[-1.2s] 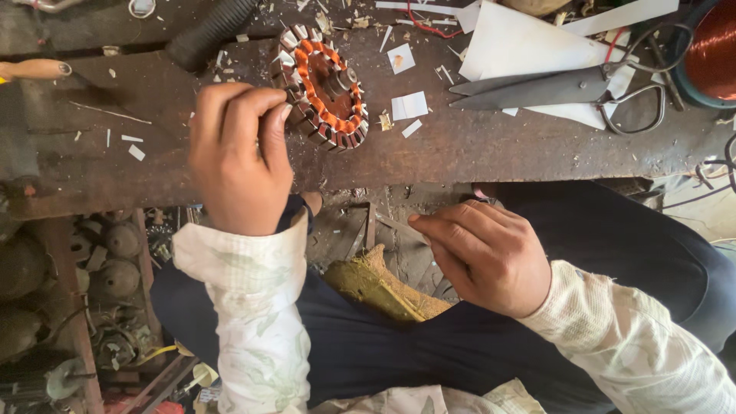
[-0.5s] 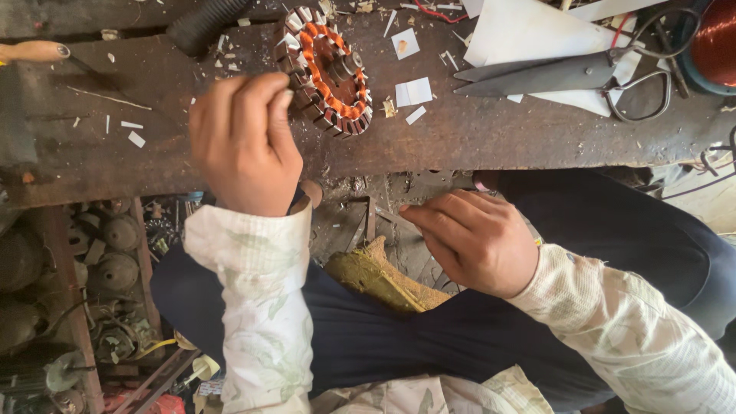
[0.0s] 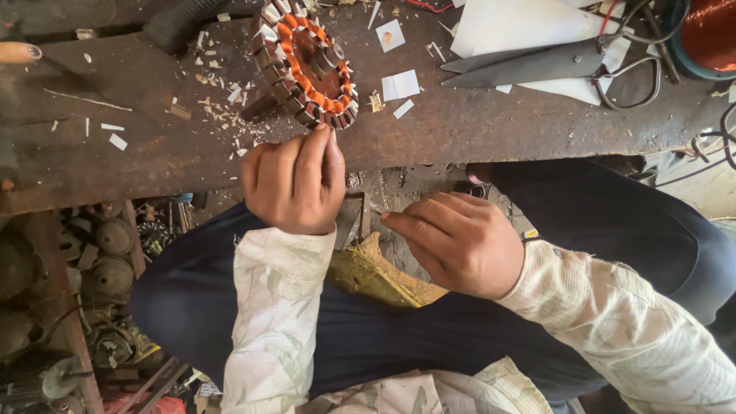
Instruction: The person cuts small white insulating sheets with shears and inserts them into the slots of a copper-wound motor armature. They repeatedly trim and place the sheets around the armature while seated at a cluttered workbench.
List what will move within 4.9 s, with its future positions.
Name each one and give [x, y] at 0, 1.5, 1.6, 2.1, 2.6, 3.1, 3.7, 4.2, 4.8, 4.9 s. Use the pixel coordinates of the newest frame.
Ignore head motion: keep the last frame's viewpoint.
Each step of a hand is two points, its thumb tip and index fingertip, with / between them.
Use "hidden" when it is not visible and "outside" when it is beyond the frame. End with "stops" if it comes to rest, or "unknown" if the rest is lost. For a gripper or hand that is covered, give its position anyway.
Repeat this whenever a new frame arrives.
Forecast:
copper-wound motor armature: [307, 63] [304, 63] [304, 64] [299, 64] [298, 63] [290, 64] [308, 61] stops
small white insulating sheet: hidden hidden hidden hidden hidden [425, 57] [467, 115] [470, 160] [481, 158] [477, 161]
thin red wire: [425, 6] [425, 6] [425, 6] [425, 6] [425, 6] [365, 52] [382, 25] stops
left hand: [327, 129]/[320, 127] [321, 120]/[305, 119] [317, 119]/[305, 118] [332, 120]/[304, 120] [325, 118]/[307, 128] [322, 127]/[305, 128] [395, 162]/[384, 143] [452, 162]/[456, 148] [468, 154]/[466, 151] [469, 152]/[468, 145]
right hand: [414, 236]/[386, 215] [417, 222]/[394, 204] [415, 206]/[402, 194] [418, 202]/[404, 188] [461, 55]/outside [430, 112]/[413, 56] [477, 114]/[471, 78] [487, 168]/[487, 145] [489, 166]/[493, 153] [487, 166]/[492, 154]

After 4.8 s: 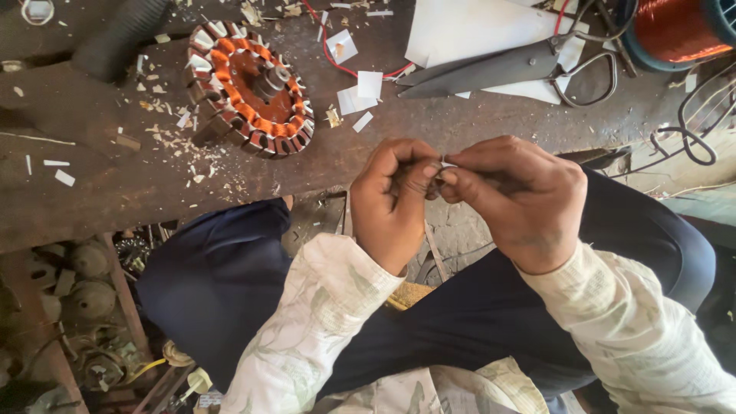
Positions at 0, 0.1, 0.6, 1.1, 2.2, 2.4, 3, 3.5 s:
small white insulating sheet: [446, 164] [441, 168] [430, 178] [441, 183] [571, 128] [513, 138] [463, 158] [459, 172]
left hand: [433, 162]/[432, 158] [434, 159]/[432, 152] [424, 184]/[422, 174] [425, 189]/[426, 190] [506, 151]/[504, 139] [479, 143]/[476, 120] [451, 159]/[459, 151] [448, 164]/[447, 158]
right hand: [454, 173]/[456, 159] [451, 173]/[455, 161] [448, 181]/[462, 172] [432, 192]/[450, 160] [569, 137]/[575, 129] [525, 145]/[514, 116] [474, 169]/[473, 158] [468, 171]/[466, 165]

